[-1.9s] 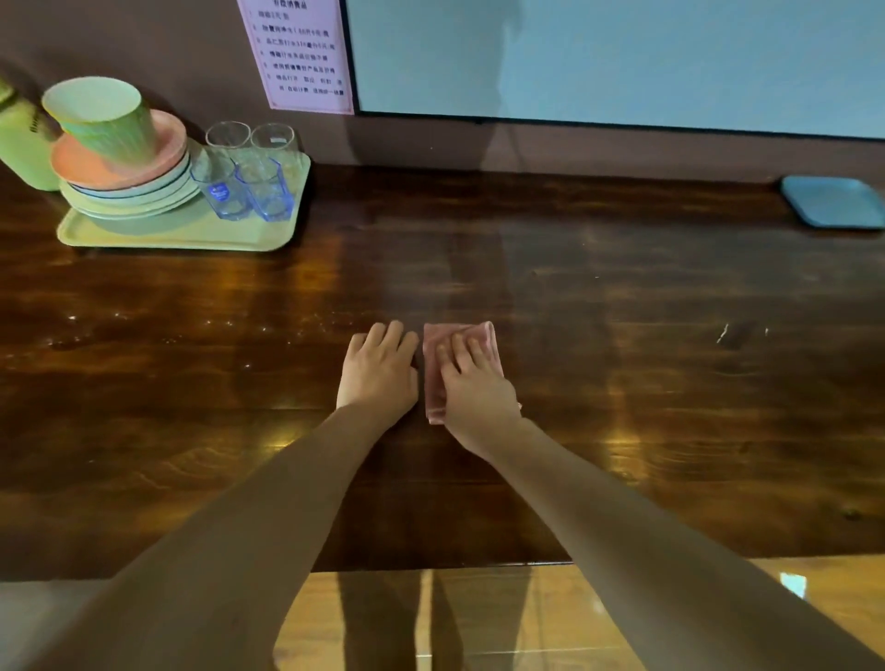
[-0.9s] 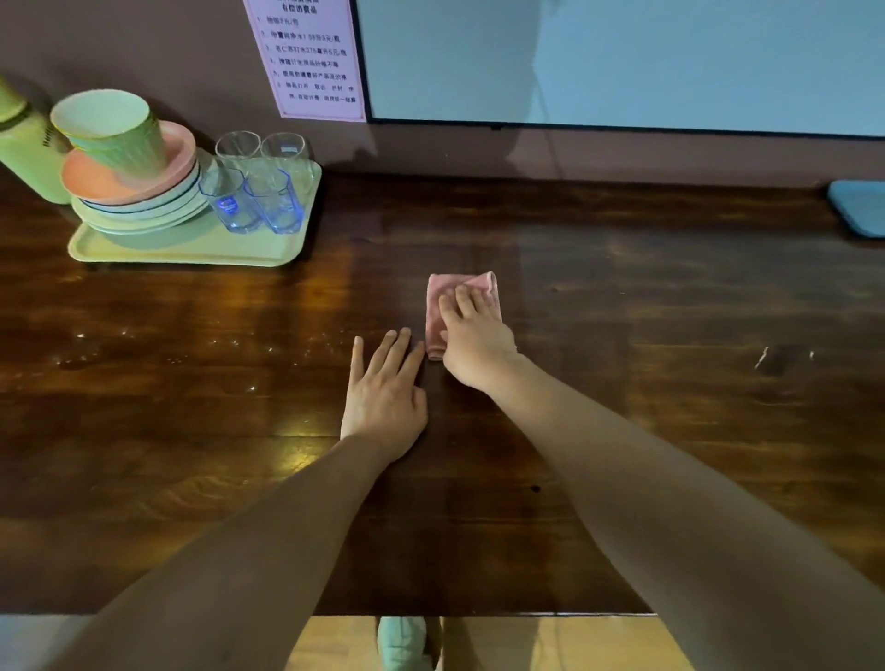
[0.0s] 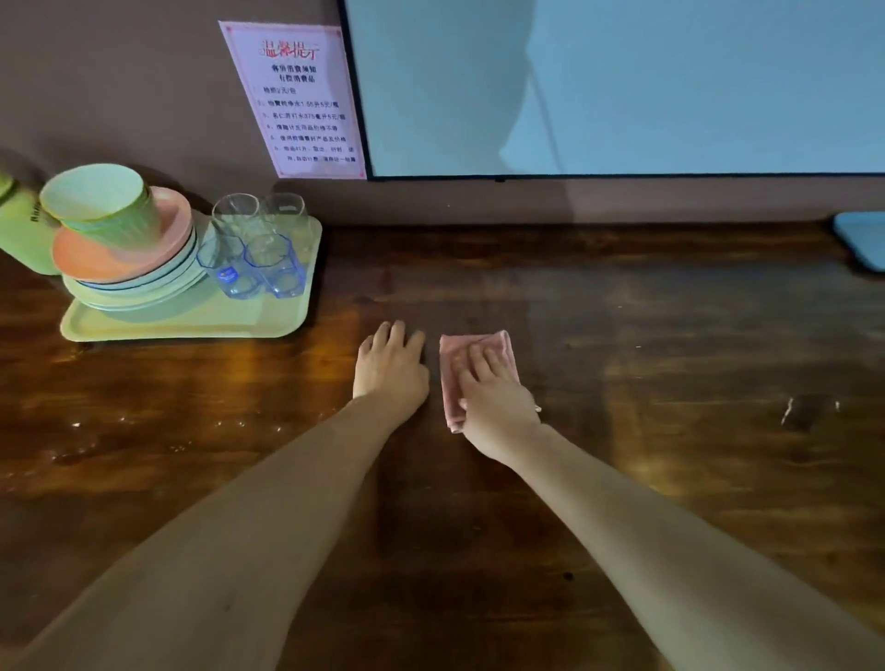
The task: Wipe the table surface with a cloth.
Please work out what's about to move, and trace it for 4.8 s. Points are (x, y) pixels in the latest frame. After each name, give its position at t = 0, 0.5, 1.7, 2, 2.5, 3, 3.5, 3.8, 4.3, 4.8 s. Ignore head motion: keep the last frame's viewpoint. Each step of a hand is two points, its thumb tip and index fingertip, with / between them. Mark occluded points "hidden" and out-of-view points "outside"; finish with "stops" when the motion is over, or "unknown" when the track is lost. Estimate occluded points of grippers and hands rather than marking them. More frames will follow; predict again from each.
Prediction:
folded pink cloth: (480, 379) (473, 325) (459, 252) (462, 289) (454, 246) (453, 270) (458, 335) (452, 294) (463, 352) (469, 404)
left hand: (417, 361)/(417, 332) (416, 349)/(411, 341) (419, 314)/(410, 286) (418, 313)/(409, 285) (418, 315)/(408, 285) (412, 315)/(407, 285) (408, 321)/(403, 300) (410, 324)/(407, 309) (418, 336)/(417, 307) (420, 369)/(423, 331)
right hand: (450, 417)/(460, 348) (448, 354)/(455, 296) (442, 271)/(445, 233) (447, 313)/(447, 266) (436, 274)/(438, 228) (436, 290)/(435, 248) (432, 370)/(440, 308) (443, 320)/(436, 274) (433, 392)/(448, 321) (443, 429)/(454, 369)

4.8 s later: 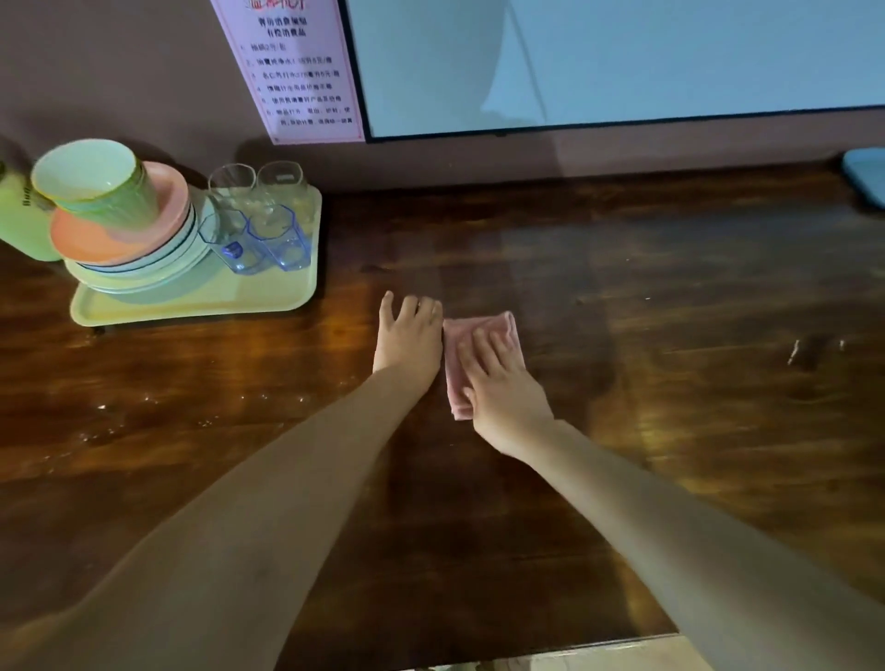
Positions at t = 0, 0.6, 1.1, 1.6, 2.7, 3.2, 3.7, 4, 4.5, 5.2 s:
folded pink cloth: (484, 364) (490, 367) (492, 378) (512, 497) (512, 523) (503, 476) (490, 562) (481, 482) (474, 457) (470, 418)
left hand: (434, 333)/(434, 295) (429, 448)/(440, 414) (428, 504)/(427, 465) (423, 507)/(416, 468) (421, 511)/(413, 471) (417, 511)/(408, 474) (400, 502)/(400, 473) (402, 499)/(401, 461) (405, 500)/(409, 455) (406, 494)/(409, 449)
right hand: (460, 389)/(468, 331) (469, 407)/(471, 340) (471, 404)/(472, 352) (481, 534)/(486, 460) (479, 566)/(490, 486) (476, 505)/(478, 439) (460, 603)/(467, 522) (441, 520)/(458, 444) (436, 494)/(449, 418) (436, 453)/(447, 383)

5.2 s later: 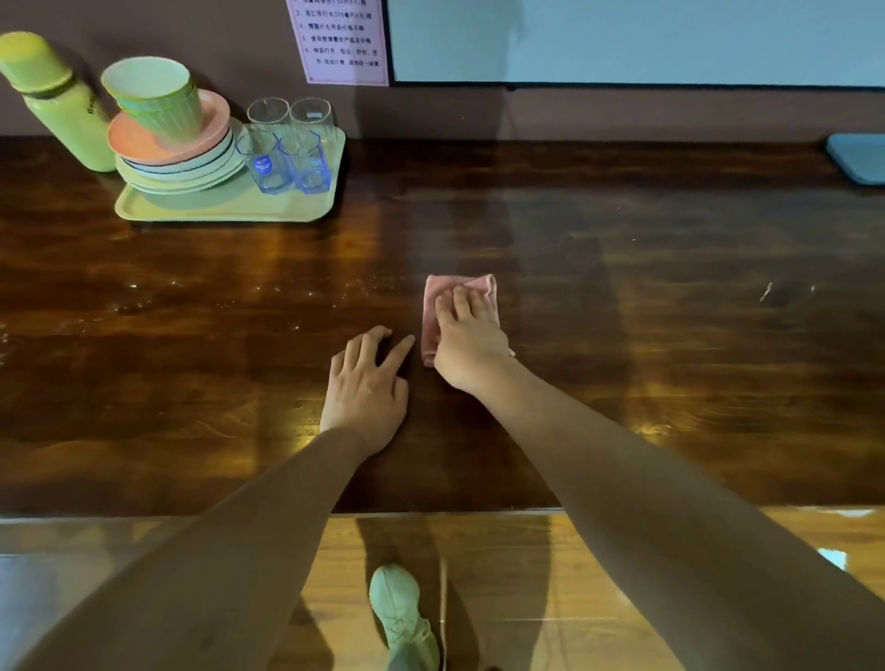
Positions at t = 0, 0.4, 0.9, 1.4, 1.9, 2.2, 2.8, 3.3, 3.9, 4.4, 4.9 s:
folded pink cloth: (460, 320) (465, 359) (468, 328) (461, 256) (460, 229) (458, 234) (455, 187) (452, 174) (449, 176) (444, 175) (441, 154)
left hand: (397, 373)/(403, 336) (404, 356)/(410, 332) (402, 350)/(412, 330) (410, 309)/(414, 258) (413, 241)/(409, 230) (407, 229)/(409, 218) (402, 207)/(402, 195) (403, 204)/(404, 181) (402, 202)/(403, 181) (393, 193)/(396, 182) (393, 202)/(395, 184)
right hand: (428, 348)/(443, 287) (426, 394)/(445, 316) (435, 359)/(450, 290) (432, 279)/(446, 226) (433, 257)/(445, 201) (435, 260)/(444, 203) (436, 211)/(442, 166) (429, 197)/(439, 153) (427, 200)/(438, 151) (426, 198)/(431, 151) (427, 172)/(428, 140)

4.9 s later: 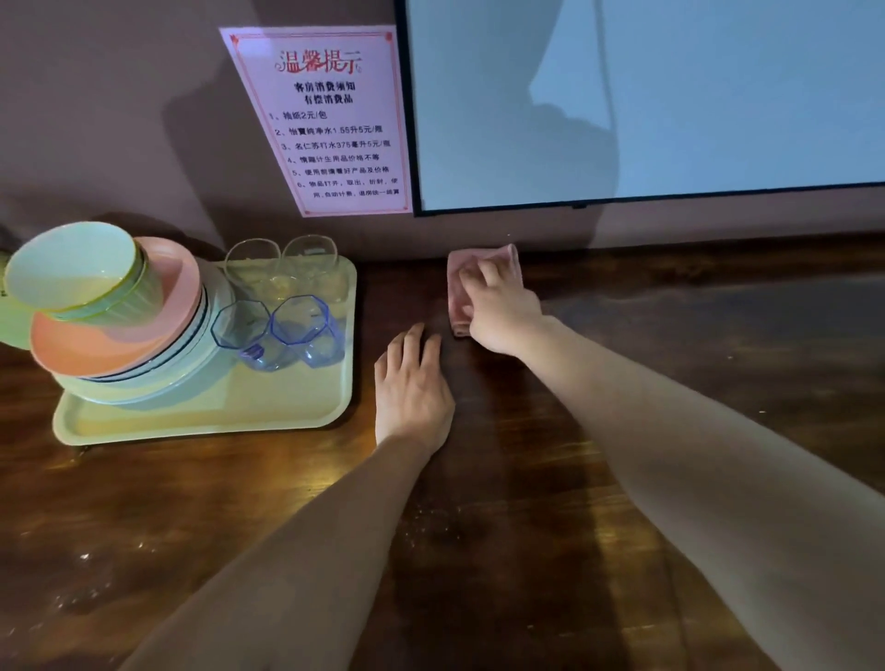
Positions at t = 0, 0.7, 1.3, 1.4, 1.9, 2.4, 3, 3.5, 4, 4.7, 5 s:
folded pink cloth: (485, 289) (489, 318) (487, 325) (490, 343) (500, 381) (518, 483) (527, 545) (530, 536) (548, 594) outside outside
left hand: (431, 374)/(429, 341) (434, 373)/(430, 341) (434, 378)/(432, 347) (433, 380)/(434, 350) (434, 381)/(435, 363) (451, 408)/(446, 365) (465, 514)/(462, 467) (454, 611)/(447, 564) outside/(446, 644) stops
right hand: (469, 315)/(466, 269) (474, 348)/(470, 294) (468, 356)/(467, 299) (471, 377)/(473, 315) (467, 428)/(478, 348) (486, 538)/(492, 446) (484, 590)/(498, 495) (496, 579)/(505, 494) (513, 625)/(520, 544) outside/(542, 656) outside

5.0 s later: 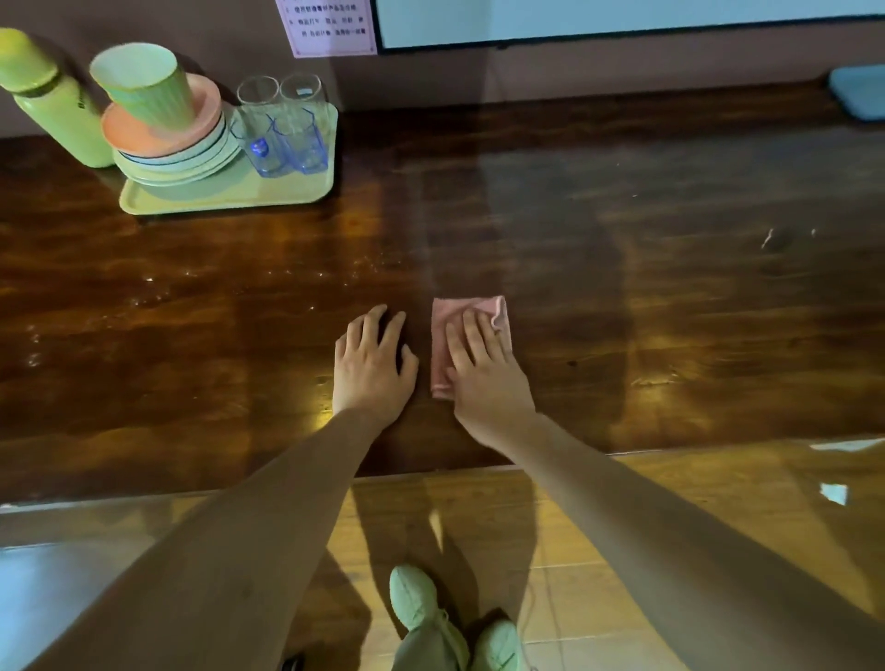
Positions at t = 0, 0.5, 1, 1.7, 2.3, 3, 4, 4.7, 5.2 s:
folded pink cloth: (472, 347) (464, 367) (461, 411) (446, 370) (444, 372) (430, 377) (416, 267) (425, 234) (423, 261)
left hand: (402, 347)/(394, 318) (402, 347)/(395, 318) (483, 425)/(479, 375) (464, 372)/(444, 330) (464, 357)/(444, 321) (455, 367)/(428, 328) (434, 256)/(415, 226) (442, 223)/(424, 196) (442, 249)/(426, 220)
right hand: (443, 374)/(458, 316) (433, 402)/(450, 335) (508, 355)/(509, 322) (508, 362)/(522, 319) (501, 357)/(502, 299) (484, 324)/(492, 287) (479, 275)/(490, 245) (480, 270)/(487, 249) (468, 218)/(472, 195)

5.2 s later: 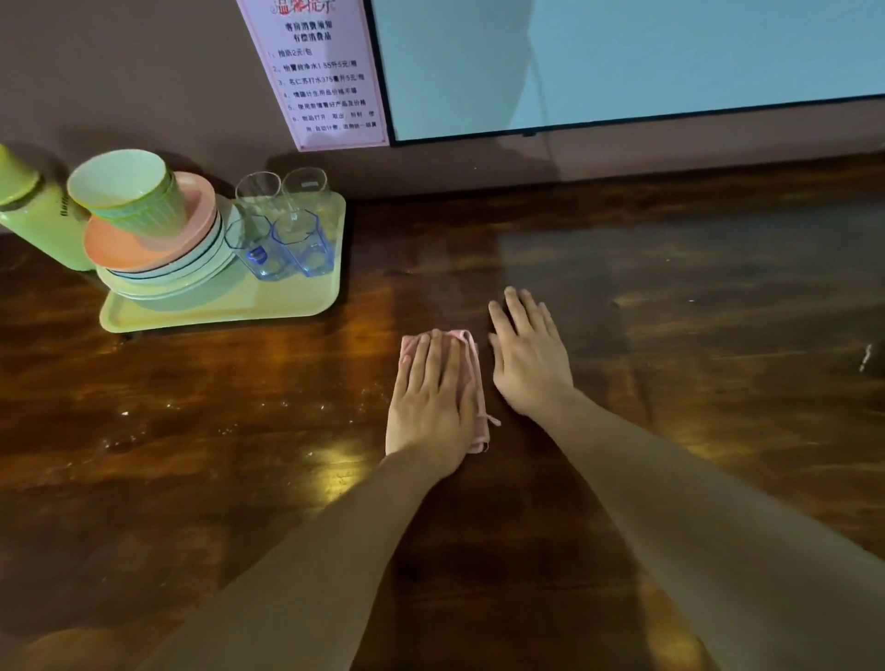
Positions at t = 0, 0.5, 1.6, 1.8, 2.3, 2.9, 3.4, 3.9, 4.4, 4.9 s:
folded pink cloth: (444, 392) (427, 336) (428, 261) (427, 248) (417, 250) (410, 256) (410, 282) (413, 261) (414, 334) (416, 409)
left hand: (466, 380)/(446, 340) (448, 325)/(429, 289) (446, 249)/(432, 221) (444, 240)/(431, 212) (436, 238)/(425, 214) (428, 244)/(415, 220) (430, 275)/(414, 245) (432, 255)/(417, 225) (436, 324)/(420, 289) (441, 404)/(423, 360)
right hand: (496, 335)/(499, 304) (494, 328)/(503, 294) (495, 291)/(502, 270) (495, 290)/(502, 270) (495, 287)/(502, 269) (493, 287)/(502, 267) (489, 283)/(501, 265) (487, 287)/(503, 268) (482, 338)/(489, 319) (502, 376)/(501, 346)

